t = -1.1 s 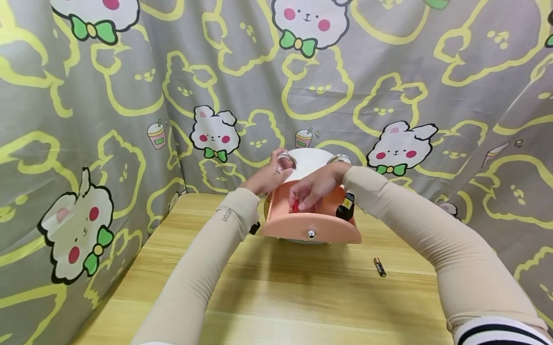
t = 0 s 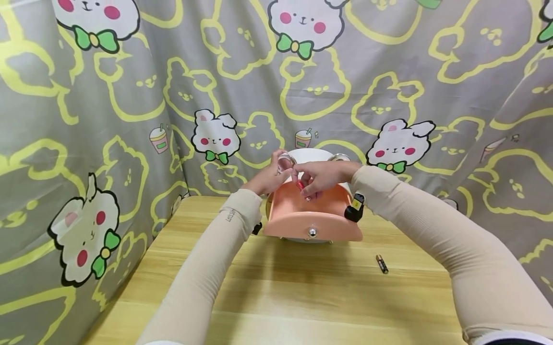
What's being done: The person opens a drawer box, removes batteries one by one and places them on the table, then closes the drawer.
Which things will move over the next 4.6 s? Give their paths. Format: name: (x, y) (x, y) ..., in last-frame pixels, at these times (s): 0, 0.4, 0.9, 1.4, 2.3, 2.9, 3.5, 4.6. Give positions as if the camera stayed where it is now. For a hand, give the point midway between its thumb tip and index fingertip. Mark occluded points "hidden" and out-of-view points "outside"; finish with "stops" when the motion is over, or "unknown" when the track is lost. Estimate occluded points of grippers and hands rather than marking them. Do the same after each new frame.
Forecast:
red battery: (304, 190) (309, 188) (317, 189) (332, 191) (353, 198) (362, 202) (371, 213) (384, 238)
right hand: (300, 191) (308, 191) (317, 192) (331, 193) (354, 200) (362, 205) (373, 216) (383, 241)

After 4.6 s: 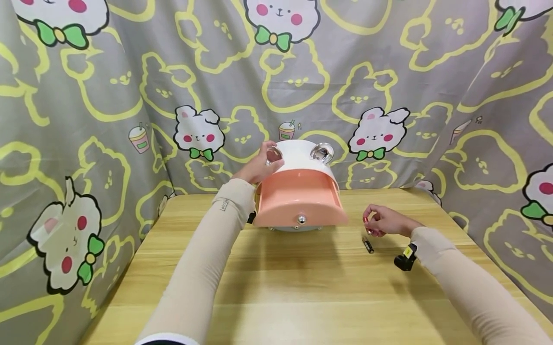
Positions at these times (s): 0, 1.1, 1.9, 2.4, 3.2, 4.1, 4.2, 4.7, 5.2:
pink drawer: (301, 203) (301, 203) (301, 203) (301, 203) (301, 203) (300, 203) (300, 203) (300, 196) (297, 188)
red battery: (367, 222) (373, 237) (371, 237) (372, 242) stops
right hand: (367, 225) (371, 243) (370, 242) (372, 235) (359, 209) (299, 223) (299, 222) (299, 211) (298, 197)

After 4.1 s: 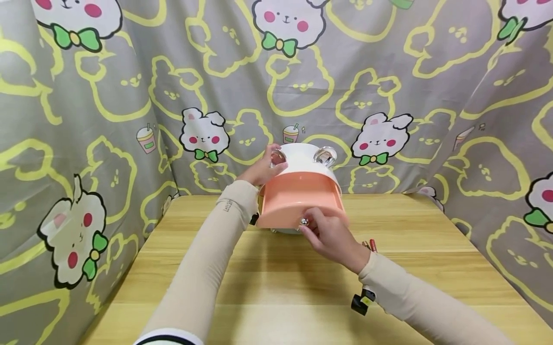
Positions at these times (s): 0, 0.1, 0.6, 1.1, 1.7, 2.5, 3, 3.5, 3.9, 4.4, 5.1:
pink drawer: (302, 205) (302, 205) (303, 198) (300, 190) (299, 186) stops
right hand: (302, 225) (301, 224) (302, 213) (301, 199) (300, 190) (309, 201) (303, 208) (298, 207) (300, 208) (302, 214) (301, 220)

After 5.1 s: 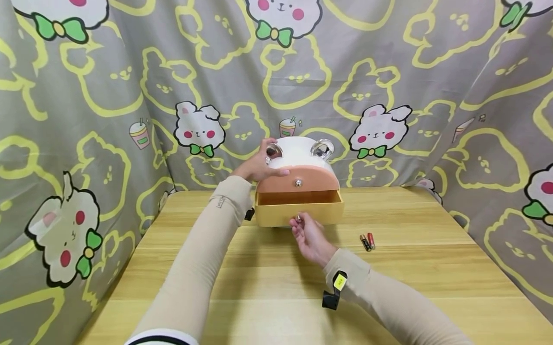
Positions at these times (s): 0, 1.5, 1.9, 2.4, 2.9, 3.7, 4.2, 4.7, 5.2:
yellow drawer: (299, 209) (302, 218) (302, 218) stops
right hand: (298, 215) (300, 232) (301, 234) (301, 238) (301, 239) (304, 239) (309, 221) (299, 194) (306, 220)

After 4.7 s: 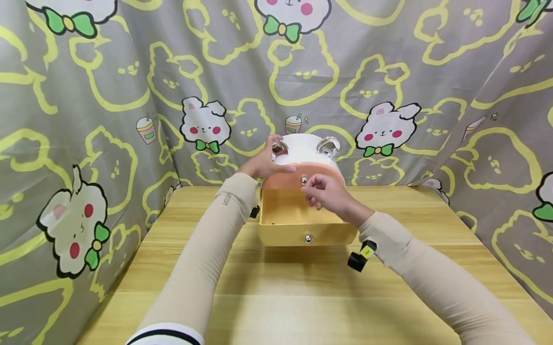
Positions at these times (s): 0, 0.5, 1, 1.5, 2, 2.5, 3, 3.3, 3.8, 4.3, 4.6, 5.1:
right hand: (305, 192) (311, 218) (318, 223) (320, 226) (304, 226) (289, 228) (283, 236) (299, 237) (323, 235) (322, 236) (289, 237) (272, 233)

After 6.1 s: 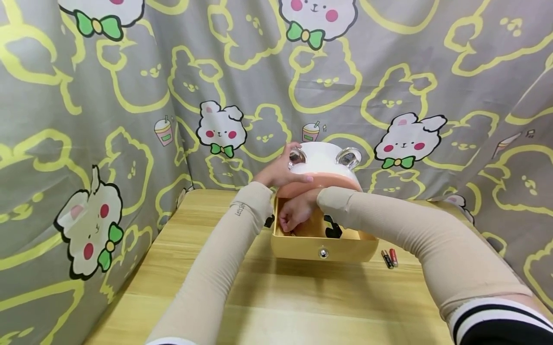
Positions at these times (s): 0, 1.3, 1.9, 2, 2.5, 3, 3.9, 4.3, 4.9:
black battery: (289, 230) (313, 224) (318, 224) (317, 222) (320, 213) (329, 214) (337, 212) (342, 210) (354, 203)
right hand: (288, 235) (307, 223) (314, 225) (315, 223) (318, 217) (328, 219) (338, 217) (342, 214) (353, 207)

